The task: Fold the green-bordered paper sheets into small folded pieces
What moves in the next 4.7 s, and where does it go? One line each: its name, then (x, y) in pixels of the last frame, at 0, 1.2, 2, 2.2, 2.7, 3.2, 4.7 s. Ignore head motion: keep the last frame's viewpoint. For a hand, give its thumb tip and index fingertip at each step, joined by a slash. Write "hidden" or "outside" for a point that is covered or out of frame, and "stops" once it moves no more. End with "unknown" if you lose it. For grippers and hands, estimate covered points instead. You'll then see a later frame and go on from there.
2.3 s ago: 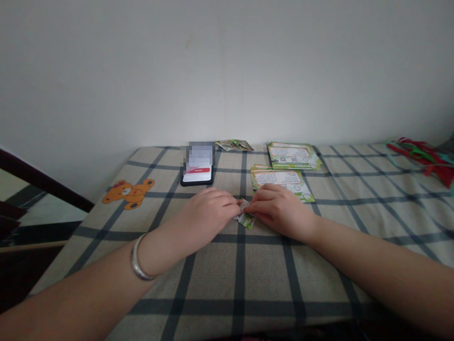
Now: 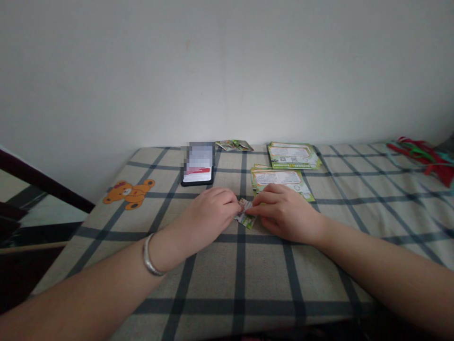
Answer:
left hand: (237, 212)/(240, 213) (238, 210)/(240, 206) (237, 216)/(237, 222) (233, 212)/(237, 218) (237, 221)/(238, 216) (240, 220)/(236, 220) (236, 214)/(230, 215)
right hand: (263, 216)/(247, 216) (258, 213)/(255, 209) (261, 218)/(252, 213) (260, 222)/(248, 218) (255, 227)/(252, 223) (259, 222)/(255, 218) (256, 208)/(249, 204)

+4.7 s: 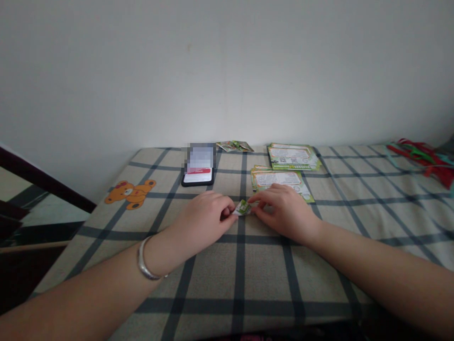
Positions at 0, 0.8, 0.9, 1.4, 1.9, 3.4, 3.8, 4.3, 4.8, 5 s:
left hand: (235, 215)/(230, 215) (230, 214)/(226, 218) (228, 214)/(226, 218) (229, 211)/(226, 215) (228, 212)/(226, 218) (236, 213)/(232, 217) (236, 214)/(239, 206) (240, 216)/(241, 218) stops
right hand: (256, 208)/(249, 205) (255, 211)/(252, 212) (255, 211)/(253, 214) (256, 212)/(254, 213) (256, 213)/(257, 215) (256, 214)/(250, 215) stops

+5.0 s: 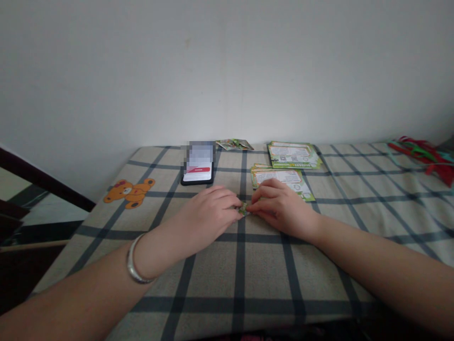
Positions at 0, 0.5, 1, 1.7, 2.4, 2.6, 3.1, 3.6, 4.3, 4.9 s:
right hand: (254, 212)/(249, 214) (254, 216)/(248, 217) (257, 216)/(253, 215) (261, 215)/(256, 216) (263, 212)/(257, 215) (264, 211)/(257, 215) (265, 210)/(257, 216) (256, 213)/(253, 210) (255, 208)/(252, 206) (259, 208)/(258, 209)

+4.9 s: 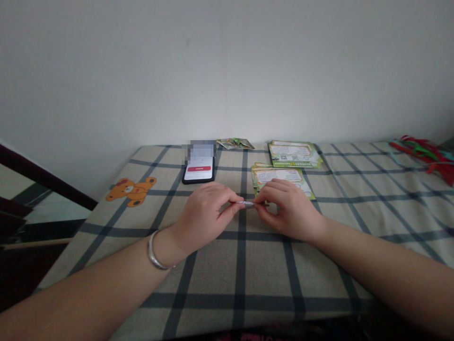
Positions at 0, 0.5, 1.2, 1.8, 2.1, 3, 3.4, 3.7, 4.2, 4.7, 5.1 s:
small folded green and white paper: (247, 204) (247, 201) (247, 194) (247, 194) (247, 194) (247, 200) (247, 198) (249, 200) stops
left hand: (243, 204)/(241, 205) (237, 198)/(238, 200) (233, 198)/(236, 199) (232, 196)/(236, 201) (235, 198)/(236, 200) (240, 199)/(244, 198) (242, 203)/(241, 204) (242, 200)/(245, 201) (242, 200)/(243, 200) (246, 206)/(246, 197) (245, 206)/(250, 195)

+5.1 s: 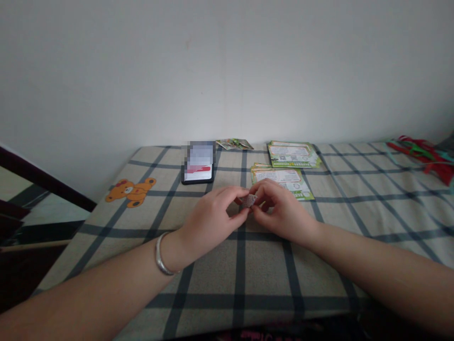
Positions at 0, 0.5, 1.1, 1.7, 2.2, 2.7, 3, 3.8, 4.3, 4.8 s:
right hand: (255, 209)/(258, 208) (256, 206)/(253, 201) (254, 205)/(247, 194) (253, 202)/(251, 197) (255, 200)/(248, 200) (253, 215)/(243, 190) (250, 213)/(245, 190) (251, 204)/(250, 194) (249, 208)/(246, 197) (249, 203)/(247, 201)

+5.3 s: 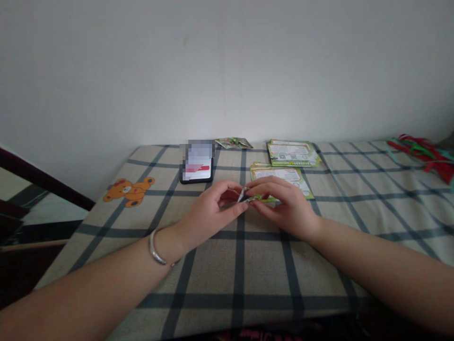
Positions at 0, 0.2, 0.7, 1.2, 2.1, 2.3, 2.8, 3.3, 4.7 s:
left hand: (245, 204)/(244, 193) (242, 198)/(244, 191) (240, 198)/(243, 194) (240, 199)/(242, 197) (247, 210)/(249, 199) (245, 206)/(248, 200) (242, 203)/(246, 203) (243, 203)/(247, 202) (242, 201)/(244, 197)

